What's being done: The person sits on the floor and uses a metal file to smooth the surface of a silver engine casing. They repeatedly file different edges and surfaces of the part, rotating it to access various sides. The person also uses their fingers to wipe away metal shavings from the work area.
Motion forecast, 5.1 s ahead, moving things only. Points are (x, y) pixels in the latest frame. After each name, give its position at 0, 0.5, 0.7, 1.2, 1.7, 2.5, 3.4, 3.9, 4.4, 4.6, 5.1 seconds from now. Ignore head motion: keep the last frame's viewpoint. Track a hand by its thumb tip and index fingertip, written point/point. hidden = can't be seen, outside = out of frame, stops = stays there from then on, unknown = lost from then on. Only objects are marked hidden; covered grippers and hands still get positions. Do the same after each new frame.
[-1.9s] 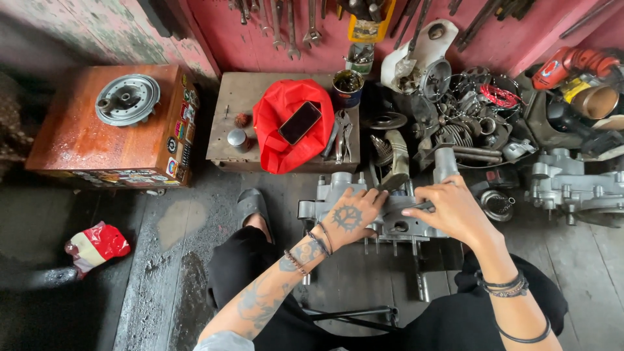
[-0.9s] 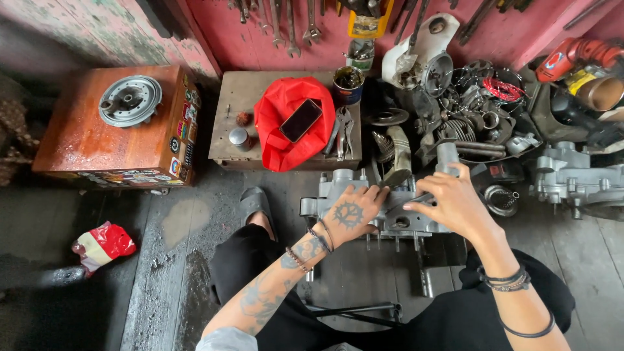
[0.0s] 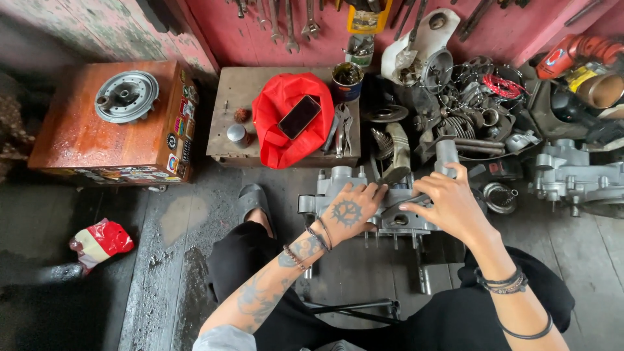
metal file: (414, 200) (420, 194) (411, 198) (431, 191) (465, 187) (453, 185) (409, 191) (414, 187) (399, 178) (395, 165) (392, 164)
silver engine casing: (385, 207) (386, 206) (385, 206) (387, 206) (390, 206) (391, 206) (382, 206) (373, 204) stops
left hand: (375, 227)/(383, 187) (375, 227)/(383, 187) (376, 227)/(383, 188) (373, 228)/(382, 188) (374, 231)/(384, 184) (373, 227)/(383, 188) (346, 223)/(350, 194) (347, 217)/(345, 190) (345, 219)/(344, 195) stops
right hand: (404, 207)/(418, 200) (412, 200)/(426, 191) (399, 204)/(413, 198) (422, 198)/(436, 191) (445, 193)/(466, 189) (432, 196)/(445, 190) (397, 195)/(410, 188) (386, 205)/(397, 191) (382, 204)/(388, 191) (380, 186)/(386, 175) (373, 188)/(378, 177)

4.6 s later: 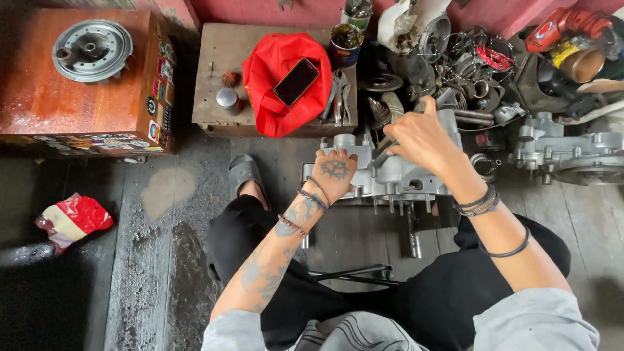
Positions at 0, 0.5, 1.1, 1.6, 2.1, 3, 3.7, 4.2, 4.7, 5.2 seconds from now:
metal file: (408, 132) (405, 130) (409, 145) (416, 178) (421, 183) (411, 179) (418, 194) (421, 192) (435, 207) (418, 220)
silver engine casing: (378, 175) (378, 175) (378, 174) (378, 174) (379, 172) (379, 172) (378, 172) (378, 173) (385, 175) (397, 169)
left hand: (351, 188)/(349, 165) (352, 189)/(349, 165) (352, 191)/(349, 164) (352, 191)/(350, 164) (354, 191)/(350, 166) (357, 188)/(352, 163) (354, 180)/(349, 166) (351, 179)/(348, 169) (384, 204)/(389, 149) (404, 184)/(406, 179)
right hand: (391, 153)/(397, 141) (384, 155)/(389, 143) (390, 170)/(394, 156) (395, 188)/(395, 178) (400, 185)/(396, 177) (400, 195)/(386, 191) (404, 194)/(400, 197) (406, 190)/(404, 194) (434, 204)/(431, 184) (414, 207)/(412, 193)

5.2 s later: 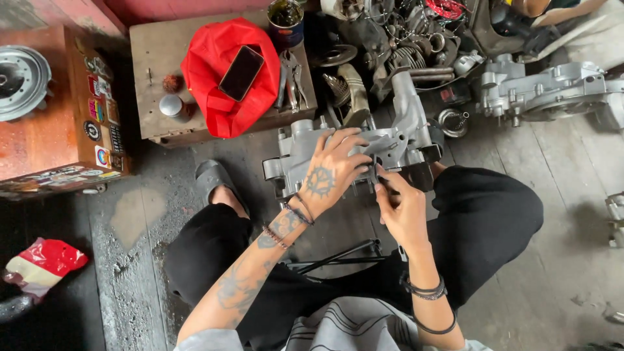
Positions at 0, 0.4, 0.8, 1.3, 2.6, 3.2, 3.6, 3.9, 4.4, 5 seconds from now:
metal file: (386, 200) (385, 189) (401, 196) (407, 191) (424, 189) (428, 175) (423, 169) (419, 165) (409, 154) (422, 157)
silver engine casing: (356, 151) (358, 151) (367, 149) (369, 151) (386, 152) (389, 162) (385, 154) (382, 152) (377, 153) (378, 156)
left hand: (365, 166)/(366, 160) (355, 177)/(364, 136) (351, 178)/(364, 136) (353, 176)/(364, 136) (358, 174)/(381, 152) (361, 177)/(371, 144) (356, 178)/(368, 146) (357, 176)/(371, 146) (356, 179)/(364, 136) (360, 176)/(365, 141)
right hand: (380, 187)/(376, 172) (378, 181)/(375, 162) (390, 188)/(390, 168) (395, 183)/(391, 165) (436, 200)/(438, 182) (434, 174)/(432, 165) (433, 163)/(425, 162) (421, 163)/(420, 158) (410, 150)/(405, 148) (432, 148)/(420, 161)

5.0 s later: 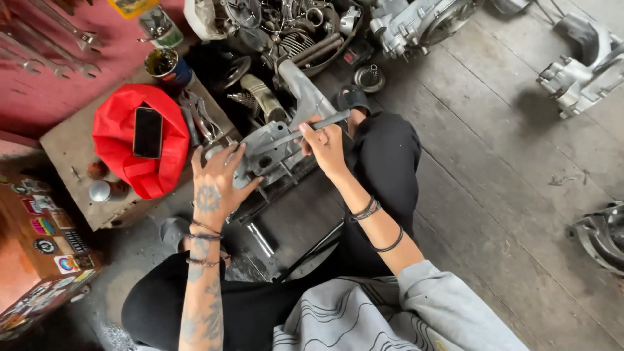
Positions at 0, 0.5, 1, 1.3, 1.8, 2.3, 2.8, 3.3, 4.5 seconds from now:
metal file: (297, 135) (305, 129) (297, 136) (301, 135) (314, 126) (324, 122) (320, 180) (310, 177) (303, 181)
right hand: (300, 123)/(299, 139) (306, 120)/(303, 126) (297, 125)/(294, 132) (302, 124)/(299, 133) (314, 118)/(308, 127) (326, 112)/(321, 124) (309, 167)/(316, 175) (299, 160)/(299, 162) (291, 175)/(288, 157)

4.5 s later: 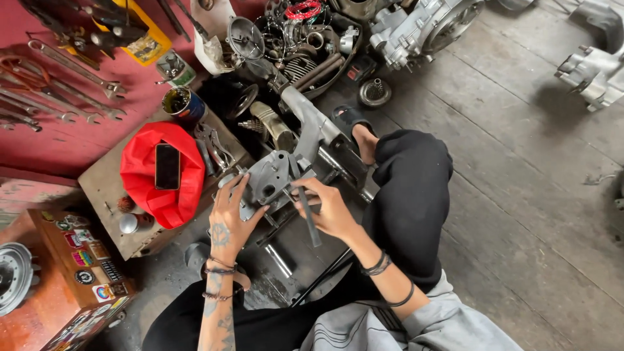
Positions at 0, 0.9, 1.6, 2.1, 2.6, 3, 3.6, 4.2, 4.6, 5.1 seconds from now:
metal file: (305, 207) (312, 193) (309, 194) (304, 186) (303, 184) (305, 191) (304, 188) (306, 199) (316, 200) (312, 201)
right hand: (293, 203)/(290, 185) (310, 185)/(298, 172) (306, 187)/(295, 178) (301, 180)/(294, 170) (300, 176)/(294, 165) (300, 180)/(294, 171) (300, 174)/(295, 168) (298, 186)/(293, 179) (304, 187)/(300, 186) (300, 193)/(300, 188)

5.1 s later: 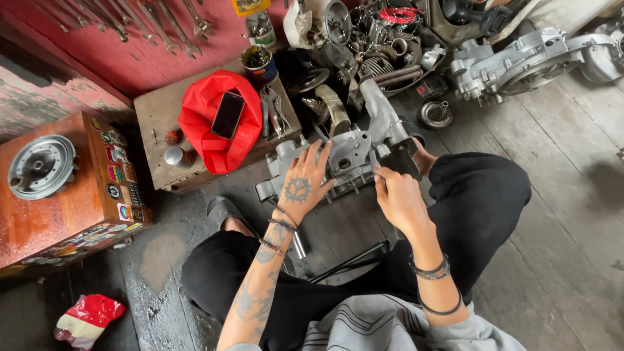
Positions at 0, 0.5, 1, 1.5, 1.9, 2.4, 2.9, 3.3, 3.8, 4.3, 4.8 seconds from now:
metal file: (383, 190) (378, 189) (374, 183) (380, 185) (382, 192) (378, 188) (390, 198) (408, 205) (398, 206) (400, 205) (395, 203)
silver engine casing: (340, 156) (340, 156) (340, 156) (339, 157) (340, 157) (341, 156) (342, 156) (338, 160) (350, 159) stops
left hand: (332, 180)/(329, 145) (333, 184)/(330, 144) (333, 185)/(330, 144) (330, 180)/(329, 143) (331, 180)/(329, 144) (337, 189)/(331, 144) (338, 200)/(331, 145) (385, 197)/(376, 164) (398, 169)/(377, 141) (392, 184)/(372, 157) (377, 173)/(374, 167)
right hand: (377, 178)/(373, 175) (377, 173)/(371, 163) (378, 164)/(370, 154) (375, 171)/(373, 167) (375, 180)/(372, 175) (378, 176)/(372, 167) (384, 190)/(377, 181) (410, 190)/(406, 173) (400, 191)/(399, 179) (401, 192)/(399, 180) (395, 193)/(393, 182)

